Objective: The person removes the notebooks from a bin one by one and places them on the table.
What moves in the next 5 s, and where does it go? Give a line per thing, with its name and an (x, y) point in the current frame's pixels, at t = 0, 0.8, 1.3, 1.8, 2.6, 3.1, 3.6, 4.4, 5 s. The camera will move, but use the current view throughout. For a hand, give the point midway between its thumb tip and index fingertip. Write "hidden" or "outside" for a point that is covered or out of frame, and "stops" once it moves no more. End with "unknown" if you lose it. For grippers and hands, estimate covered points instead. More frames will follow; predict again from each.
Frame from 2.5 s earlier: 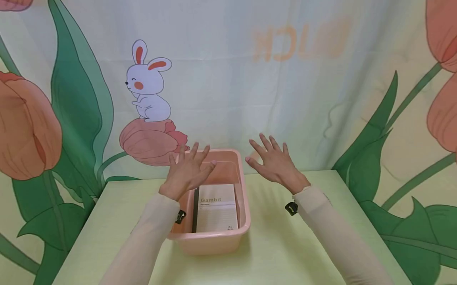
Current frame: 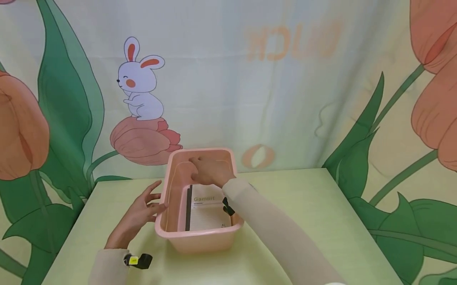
white Gambit notebook with black spine: (208, 209) (208, 209) hidden hidden (203, 210) (202, 203) (200, 185) (250, 145) (284, 187)
right hand: (196, 166) (186, 184) unknown

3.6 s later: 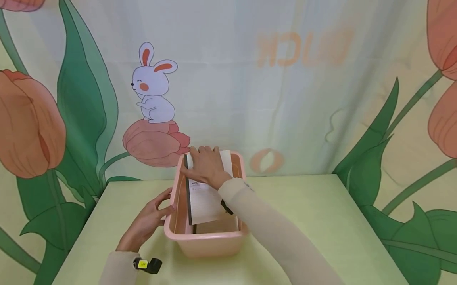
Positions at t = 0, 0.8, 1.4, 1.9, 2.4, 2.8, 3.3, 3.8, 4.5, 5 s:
white Gambit notebook with black spine: (210, 188) (258, 150) (293, 193) (278, 197) (275, 195) (273, 200) stops
right hand: (187, 159) (243, 124) (271, 166) (254, 170) (248, 165) (249, 166) (248, 157) (229, 151) (202, 165) (197, 177)

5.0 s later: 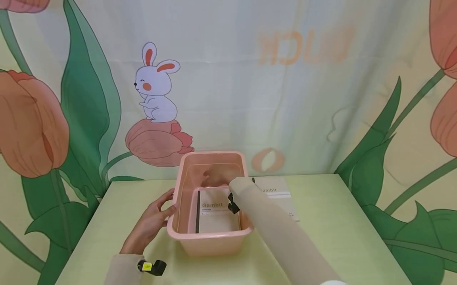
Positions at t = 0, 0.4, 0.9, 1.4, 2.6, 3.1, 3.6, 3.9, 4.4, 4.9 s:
white Gambit notebook with black spine: (216, 211) (216, 211) (214, 214) (214, 213) (215, 210) (216, 201) (218, 178) (227, 166) (291, 165) (317, 184)
right hand: (199, 176) (199, 184) (199, 189) (199, 191) (190, 189) (188, 169) (192, 149) (202, 139) (262, 142) (286, 159)

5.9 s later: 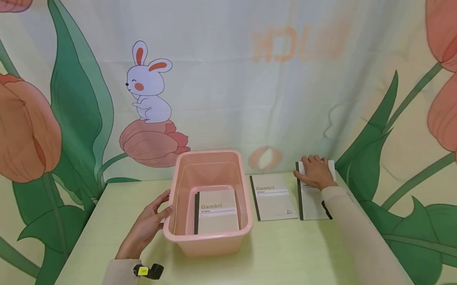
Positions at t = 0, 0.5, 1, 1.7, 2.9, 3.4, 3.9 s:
white Gambit notebook with black spine: (317, 191) (310, 198) stops
right hand: (285, 165) (280, 158) (274, 153) (243, 145) (197, 167) (193, 178) (195, 188)

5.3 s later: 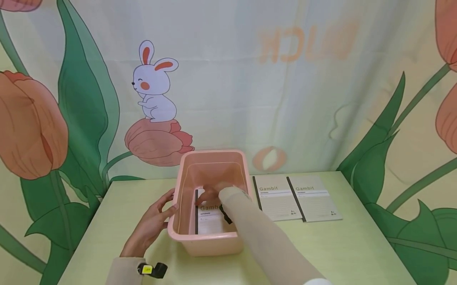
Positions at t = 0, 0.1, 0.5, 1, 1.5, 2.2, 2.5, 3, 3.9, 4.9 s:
white Gambit notebook with black spine: (215, 214) (215, 214) (216, 208) (220, 192) (222, 171) (285, 180) (295, 200) (295, 233) (291, 246) (297, 254)
right hand: (199, 190) (199, 189) (196, 183) (195, 160) (198, 139) (264, 149) (273, 169) (269, 200) (257, 211) (257, 188)

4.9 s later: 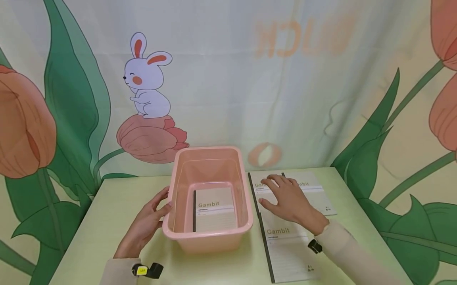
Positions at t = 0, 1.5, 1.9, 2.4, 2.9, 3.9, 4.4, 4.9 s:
right hand: (252, 185) (194, 159) (195, 168) (190, 178) (194, 186) (193, 188) (194, 191) (189, 183)

